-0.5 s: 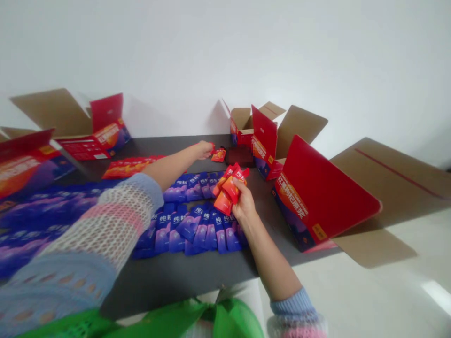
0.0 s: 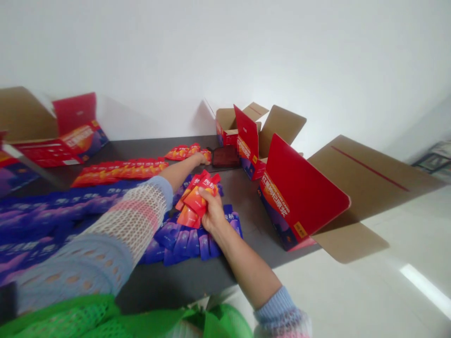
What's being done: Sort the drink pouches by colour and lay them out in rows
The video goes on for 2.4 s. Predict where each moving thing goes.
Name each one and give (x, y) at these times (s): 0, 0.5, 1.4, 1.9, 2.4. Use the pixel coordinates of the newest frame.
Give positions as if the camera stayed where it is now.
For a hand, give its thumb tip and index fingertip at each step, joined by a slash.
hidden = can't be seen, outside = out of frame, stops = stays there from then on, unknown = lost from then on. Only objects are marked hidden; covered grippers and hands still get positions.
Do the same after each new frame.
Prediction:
large bunch of red drink pouches: (197, 198) (221, 182) (212, 189) (139, 247) (120, 284)
right hand: (200, 188)/(207, 184) (225, 174)/(224, 174) (210, 179)/(219, 174) (90, 297)/(190, 207) (82, 328)/(140, 240)

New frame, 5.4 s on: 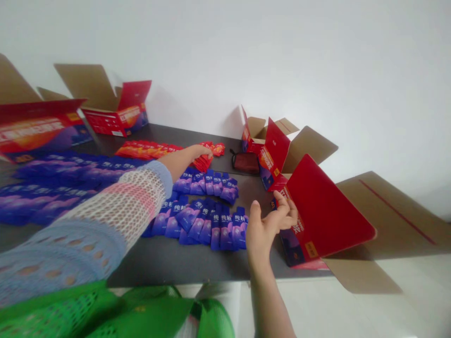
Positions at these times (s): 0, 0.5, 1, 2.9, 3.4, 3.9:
right hand: (258, 203)/(273, 194) (252, 203)/(271, 193) (240, 204)/(255, 191) (221, 163)/(226, 164) (219, 163)/(223, 166) (223, 169)/(221, 167)

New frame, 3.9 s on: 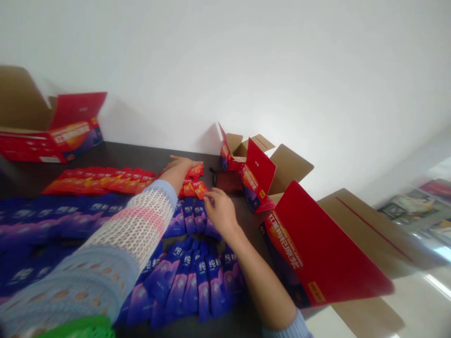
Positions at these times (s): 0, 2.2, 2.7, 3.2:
small bunch of red drink pouches: (195, 170) (201, 181) (221, 203) (237, 203)
left hand: (203, 163)/(179, 156) (201, 200)/(199, 171) (237, 192)/(233, 201) (232, 205)/(242, 204)
right hand: (206, 198)/(203, 195) (170, 186)/(190, 175) (204, 227)/(219, 195) (223, 222)/(234, 205)

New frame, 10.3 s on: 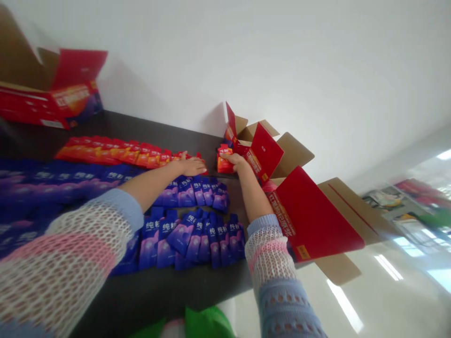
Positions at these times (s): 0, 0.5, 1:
small bunch of red drink pouches: (225, 159) (203, 162) (201, 167)
right hand: (218, 155)/(220, 157) (198, 156)/(200, 159) (203, 158)/(206, 155)

